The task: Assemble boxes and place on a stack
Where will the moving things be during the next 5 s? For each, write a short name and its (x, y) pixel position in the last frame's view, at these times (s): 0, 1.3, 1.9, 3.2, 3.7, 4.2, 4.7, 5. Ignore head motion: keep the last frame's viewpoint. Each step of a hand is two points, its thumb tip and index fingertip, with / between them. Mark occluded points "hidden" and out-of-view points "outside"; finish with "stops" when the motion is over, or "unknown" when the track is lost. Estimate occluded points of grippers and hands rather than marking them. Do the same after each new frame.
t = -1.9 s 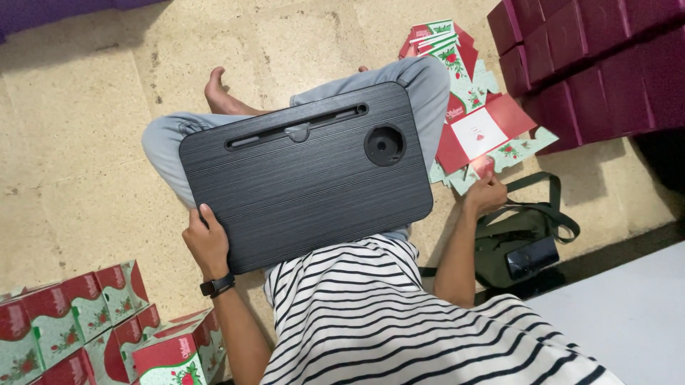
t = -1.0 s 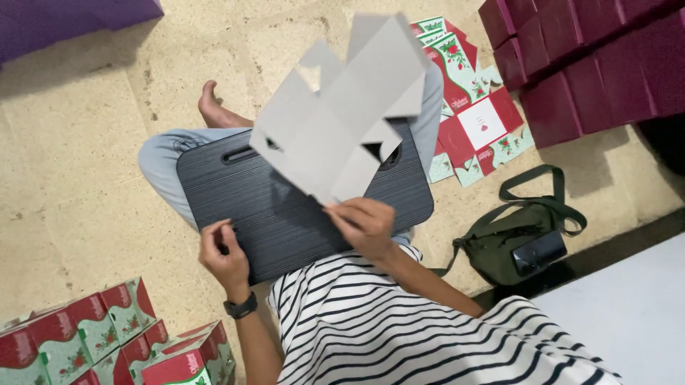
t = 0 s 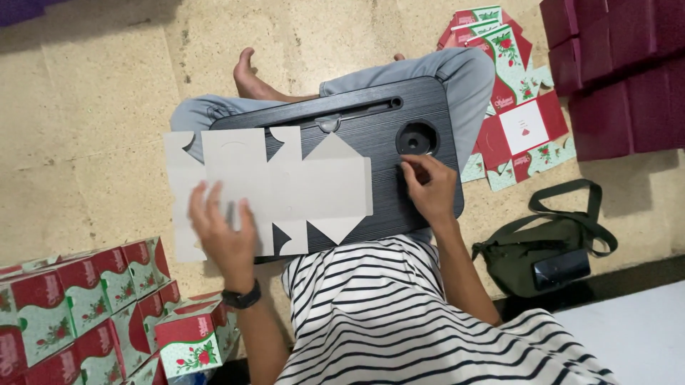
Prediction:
left hand: (245, 202)/(223, 185) (368, 143)/(346, 102) (367, 143)/(344, 102) (327, 162)/(326, 151) (353, 190)/(342, 162) (353, 192)/(342, 161) (340, 208)/(336, 173) (340, 254)/(339, 179)
right hand: (403, 161)/(401, 157) (362, 176)/(364, 173) (367, 157)/(376, 157) (370, 200)/(357, 166) (357, 194)/(352, 160) (347, 150)/(380, 118) (358, 196)/(363, 190) (363, 207)/(366, 200)

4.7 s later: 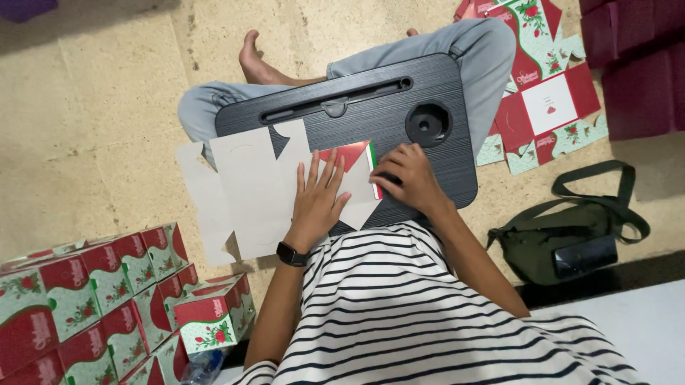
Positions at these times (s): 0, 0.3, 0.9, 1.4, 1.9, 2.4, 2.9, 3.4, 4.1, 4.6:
red and green floral cardboard box: (280, 188) (281, 188) (282, 182) (289, 175) (290, 176) (294, 184) (314, 180) (326, 168) (323, 160) (324, 159)
left hand: (350, 193)/(345, 157) (350, 240)/(348, 163) (356, 181)/(351, 155) (361, 171)/(359, 146) (356, 174)/(357, 148) (327, 216)/(324, 188) (354, 238)/(347, 188) (359, 208)/(365, 188) (353, 176)/(344, 173) (351, 176)/(347, 175)
right hand: (368, 181)/(373, 174) (373, 192)/(376, 185) (379, 174)/(381, 174) (366, 178)/(384, 167) (378, 179)/(394, 173) (386, 180)/(393, 179) (403, 180)/(409, 177) (389, 173)/(385, 171) (356, 172)/(372, 169) (365, 168)/(369, 167)

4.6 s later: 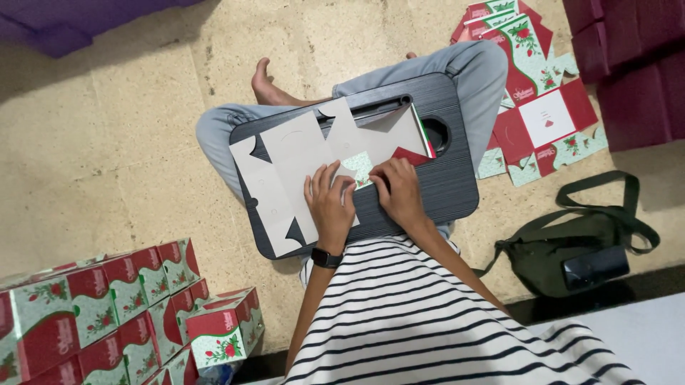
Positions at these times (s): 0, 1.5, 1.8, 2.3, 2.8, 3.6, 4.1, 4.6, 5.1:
red and green floral cardboard box: (330, 169) (327, 173) (326, 172) (325, 172) (347, 169) (382, 169) (382, 167) (383, 157) (379, 155)
left hand: (356, 185)/(353, 184) (355, 174)/(359, 155) (358, 176)/(357, 160) (361, 179)/(358, 161) (373, 178)/(381, 164) (385, 238)/(378, 194) (374, 207)/(373, 190) (355, 181)/(350, 174) (364, 189)/(347, 174)
right hand: (369, 177)/(373, 176) (364, 184)/(371, 174) (362, 185)/(350, 139) (362, 183)/(349, 144) (382, 188)/(382, 145) (410, 182)/(422, 139) (417, 182)/(407, 168) (387, 186)/(408, 159) (375, 192)/(402, 157)

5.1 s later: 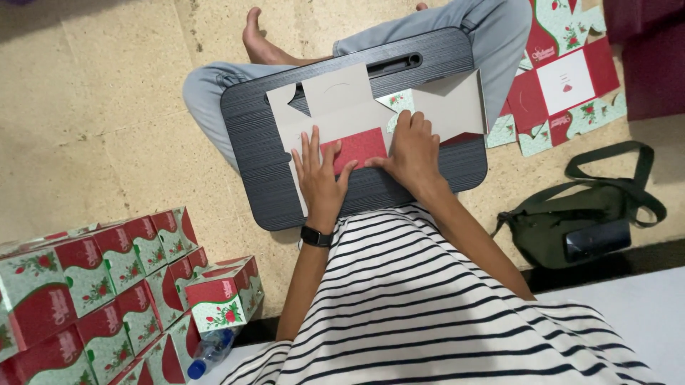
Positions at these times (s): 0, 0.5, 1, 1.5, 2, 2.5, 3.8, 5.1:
red and green floral cardboard box: (375, 124) (370, 128) (365, 135) (364, 140) (371, 142) (375, 140) (417, 138) (421, 134)
left hand: (358, 161)/(340, 144) (333, 171)/(336, 151) (335, 170)/(334, 154) (340, 171)/(333, 157) (339, 177)/(328, 143) (345, 176)/(329, 143) (341, 184)/(337, 177) (334, 118)/(311, 89)
right hand: (369, 165)/(400, 126) (384, 165)/(400, 132) (356, 110)/(371, 83) (355, 99)/(353, 99) (339, 164)/(344, 140) (318, 166)/(338, 136) (371, 163)/(360, 148) (353, 179)/(358, 139)

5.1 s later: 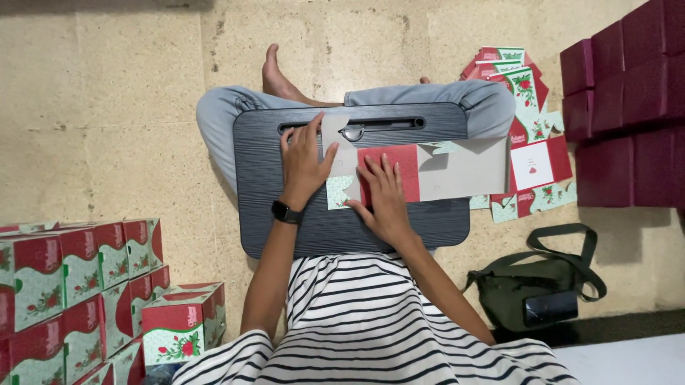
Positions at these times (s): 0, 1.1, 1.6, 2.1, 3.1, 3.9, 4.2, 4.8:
red and green floral cardboard box: (413, 171) (412, 174) (412, 174) (420, 173) (420, 172) (315, 144) (341, 137) (323, 146)
left hand: (336, 144)/(321, 114) (335, 190)/(339, 173) (346, 192)/(337, 173) (339, 186)/(330, 163) (332, 159)/(331, 161) (358, 222)/(342, 222) (351, 219)/(337, 199) (333, 185)/(304, 151)
right hand: (345, 202)/(356, 167) (344, 202)/(337, 157) (344, 199)/(351, 152) (357, 204)/(364, 164) (425, 211)/(412, 205) (352, 230)/(359, 216) (390, 205)/(387, 206) (415, 197)/(405, 194)

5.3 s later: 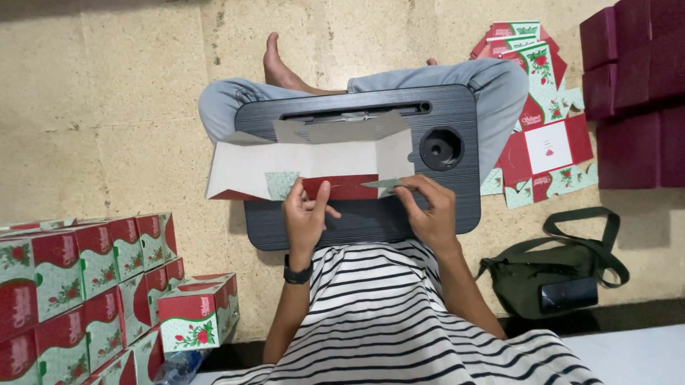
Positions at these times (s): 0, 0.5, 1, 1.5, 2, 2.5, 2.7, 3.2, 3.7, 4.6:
red and green floral cardboard box: (316, 163) (316, 188) (319, 194) (321, 194) (327, 193) (325, 197) (324, 198) (331, 193) (356, 192) (350, 191)
left hand: (323, 190)/(317, 177) (321, 197)/(321, 182) (332, 200)/(330, 182) (338, 204)/(333, 182) (300, 198)/(276, 174) (325, 204)/(302, 177) (332, 208)/(311, 182) (343, 210)/(324, 184) (352, 209)/(353, 189) (322, 232)/(314, 191)
right hand: (398, 185)/(395, 187) (392, 187)/(400, 172) (389, 190)/(389, 174) (385, 193)/(382, 184) (396, 189)/(391, 179) (385, 200)/(379, 191) (384, 202)/(378, 196) (384, 205)/(378, 203) (386, 201)/(380, 190) (436, 194)/(438, 177)

